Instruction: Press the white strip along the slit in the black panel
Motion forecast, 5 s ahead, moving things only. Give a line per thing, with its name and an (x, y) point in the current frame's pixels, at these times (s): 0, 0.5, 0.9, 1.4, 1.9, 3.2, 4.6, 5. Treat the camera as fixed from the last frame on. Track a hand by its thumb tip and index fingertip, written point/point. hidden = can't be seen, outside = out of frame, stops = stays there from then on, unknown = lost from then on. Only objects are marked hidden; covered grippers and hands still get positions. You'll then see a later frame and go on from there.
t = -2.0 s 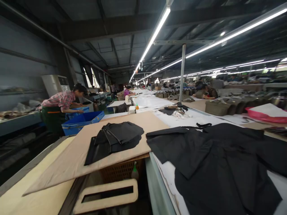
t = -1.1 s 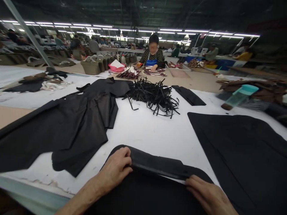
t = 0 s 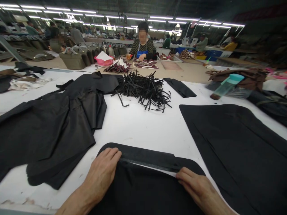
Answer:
black panel with slit: (146, 185) (152, 187) (153, 185) (146, 189) (146, 187) (151, 187) (144, 182) (143, 183)
left hand: (114, 160)/(123, 156) (143, 168)/(146, 176) (142, 168)/(147, 173) (142, 169)/(146, 174) (141, 170)/(144, 176) (142, 180)/(160, 171) (168, 187)/(174, 175) (163, 184)/(173, 173)
right hand: (183, 179)/(177, 183) (184, 179)/(180, 180) (201, 165)/(197, 165) (157, 173)/(150, 172) (155, 171)/(152, 175) (190, 187)/(180, 178) (192, 192)/(178, 177) (194, 192)/(178, 176)

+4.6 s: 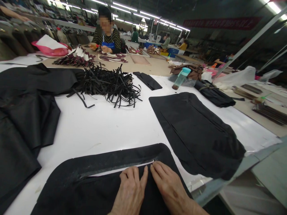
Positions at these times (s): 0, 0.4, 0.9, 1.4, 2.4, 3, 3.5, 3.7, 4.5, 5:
black panel with slit: (117, 188) (114, 190) (117, 195) (110, 201) (113, 194) (113, 192) (114, 194) (116, 195) (111, 195) (111, 201)
left hand: (141, 181)/(146, 166) (136, 180)/(145, 165) (124, 183)/(130, 171) (87, 189)/(98, 182) (70, 196)/(79, 191) (67, 198)/(72, 196) (62, 201)/(83, 182) (61, 204)/(82, 183) (71, 208)/(92, 186) (73, 206)/(98, 180)
right hand: (161, 176)/(149, 167) (162, 176)/(149, 167) (162, 173)/(151, 165) (124, 180)/(119, 186) (104, 183)/(93, 182) (102, 182)/(82, 182) (99, 187)/(81, 182) (100, 187)/(84, 182) (105, 188)/(95, 183) (132, 180)/(121, 175)

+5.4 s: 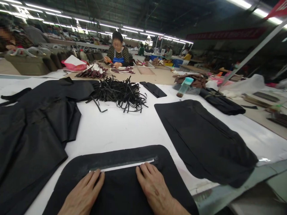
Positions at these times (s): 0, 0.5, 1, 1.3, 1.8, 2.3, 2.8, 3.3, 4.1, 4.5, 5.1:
black panel with slit: (123, 186) (130, 190) (124, 185) (127, 181) (127, 180) (126, 181) (124, 180) (125, 181) (126, 182) (125, 183) (123, 185)
left hand: (85, 191)/(104, 175) (87, 196)/(104, 178) (88, 175)/(97, 177) (92, 173)/(99, 175) (96, 171)/(99, 174) (94, 169)/(99, 169) (94, 167)/(99, 169) (95, 166)/(98, 169) (104, 173)/(121, 163) (89, 176)/(102, 168) (109, 176)/(119, 166)
right hand: (143, 179)/(136, 168) (162, 169)/(151, 163) (129, 172)/(122, 177) (113, 169)/(109, 171) (113, 167)/(111, 170) (120, 166)/(117, 167) (130, 159)/(127, 164) (130, 158)/(128, 162) (130, 157)/(128, 159) (131, 157)/(129, 160) (128, 160)/(125, 162)

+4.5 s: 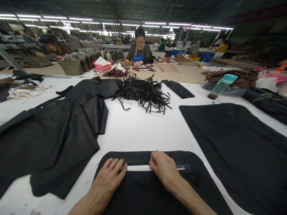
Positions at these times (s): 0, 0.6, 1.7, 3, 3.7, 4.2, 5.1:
black panel with slit: (150, 188) (148, 190) (150, 185) (152, 181) (154, 183) (152, 186) (155, 188)
left hand: (117, 171)/(127, 166) (135, 176)/(143, 168) (136, 180)/(146, 166) (164, 174)/(172, 164) (143, 177)/(151, 167) (153, 164)/(153, 169) (139, 162)/(138, 166)
right hand: (154, 161)/(153, 165) (152, 164)/(149, 166) (171, 162)/(169, 165) (182, 163)/(182, 163) (183, 164)/(183, 164) (165, 167)/(165, 168) (180, 165)/(182, 165)

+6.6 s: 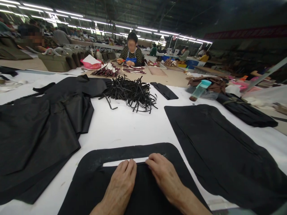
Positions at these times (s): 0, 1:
left hand: (126, 175)/(136, 163) (134, 174)/(146, 162)
right hand: (152, 164)/(149, 166) (160, 171)/(152, 165)

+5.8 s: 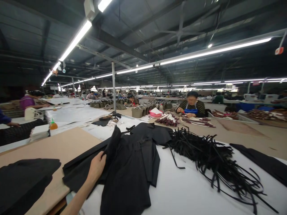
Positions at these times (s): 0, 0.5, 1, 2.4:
creased black fabric piece: (110, 149) (138, 190) outside outside

